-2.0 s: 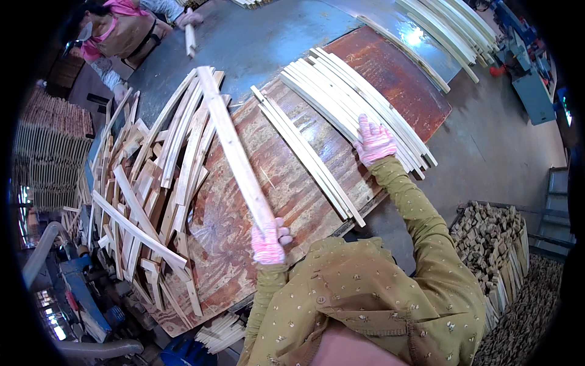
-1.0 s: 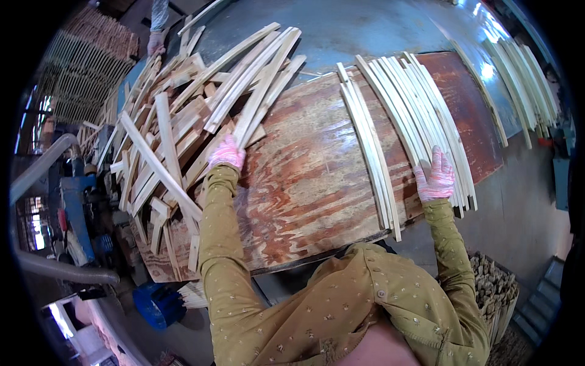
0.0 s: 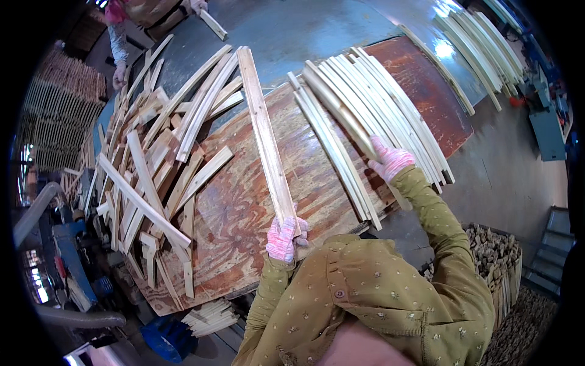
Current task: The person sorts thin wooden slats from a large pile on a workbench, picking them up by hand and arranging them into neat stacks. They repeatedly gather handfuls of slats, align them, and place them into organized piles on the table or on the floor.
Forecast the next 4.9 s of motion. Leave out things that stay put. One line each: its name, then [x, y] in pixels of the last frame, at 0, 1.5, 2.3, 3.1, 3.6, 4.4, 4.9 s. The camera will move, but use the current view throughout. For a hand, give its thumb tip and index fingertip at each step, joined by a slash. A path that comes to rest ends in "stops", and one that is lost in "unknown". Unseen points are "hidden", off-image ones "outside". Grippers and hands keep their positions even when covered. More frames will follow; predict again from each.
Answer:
pale curved wooden slat: [268, 146] [342, 130] hidden hidden hidden hidden hidden
whitish curved wooden slat: [143, 202] [152, 208] [354, 120] [383, 131] [435, 80] hidden hidden
pinkish curved wooden slat: [149, 188] [149, 188] [172, 201] [239, 175] [243, 189] [324, 129] [332, 150]
left hand: [290, 216]/[294, 206] [193, 218]/[188, 216] [192, 227]/[185, 219] [252, 191]/[242, 185] [263, 214]/[250, 206] [340, 189]/[328, 173] [353, 193]/[344, 179]
right hand: [375, 160]/[381, 135] [285, 180]/[284, 162] [385, 167]/[394, 148] [397, 140]/[350, 134] [445, 123]/[444, 116] [335, 156]/[326, 144] [345, 162]/[357, 141]

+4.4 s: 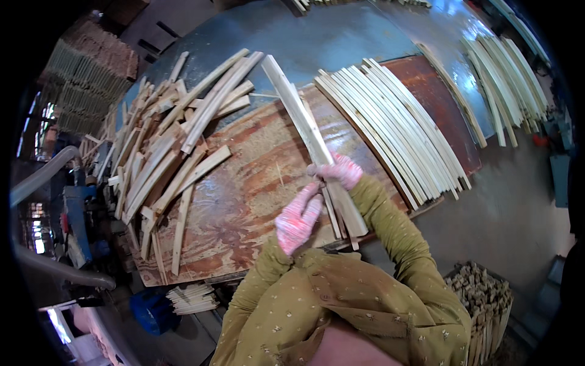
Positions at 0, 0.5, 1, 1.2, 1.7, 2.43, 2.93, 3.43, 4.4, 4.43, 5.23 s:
pinkish curved wooden slat: [314, 142] [323, 164] [349, 155] [355, 152] [366, 135] [369, 138] stops
tan wooden slat: [175, 186] [175, 186] [175, 186] [175, 186] [190, 189] [257, 151] [274, 161] [270, 165] [256, 189] stops
whitish wooden slat: [218, 99] [218, 99] [218, 99] [218, 99] [218, 99] [234, 123] [296, 158] [292, 160] [277, 167] [275, 166] [354, 140]
pinkish white wooden slat: hidden hidden [152, 164] [152, 164] [152, 164] [152, 164] [153, 167] [123, 130] [240, 196] [239, 196] [240, 191]
left hand: [316, 203]/[309, 186] [335, 208]/[331, 193] [202, 187]/[197, 181] [177, 197]/[166, 185] [189, 210]/[186, 197] [227, 168]/[225, 165] [168, 168]/[164, 151] [139, 116]/[134, 104] [225, 157]/[227, 154] [232, 164]/[234, 159] [257, 199]/[264, 196]
right hand: [315, 170]/[313, 157] [332, 177]/[349, 158] [358, 179]/[366, 161] [364, 176]/[375, 160] [362, 161]/[373, 135] [266, 160]/[270, 160] [285, 187]/[289, 178] [279, 187]/[282, 181] [272, 216]/[269, 209] [271, 219]/[269, 211] [363, 192]/[377, 186]

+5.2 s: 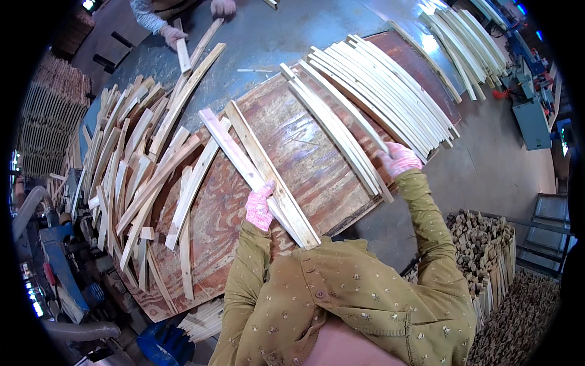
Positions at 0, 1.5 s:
pinkish white wooden slat: [253, 178] [360, 103]
left hand: [270, 184]/[275, 181] [225, 167]/[208, 160]
right hand: [376, 154]/[385, 147] [379, 161]/[362, 150]

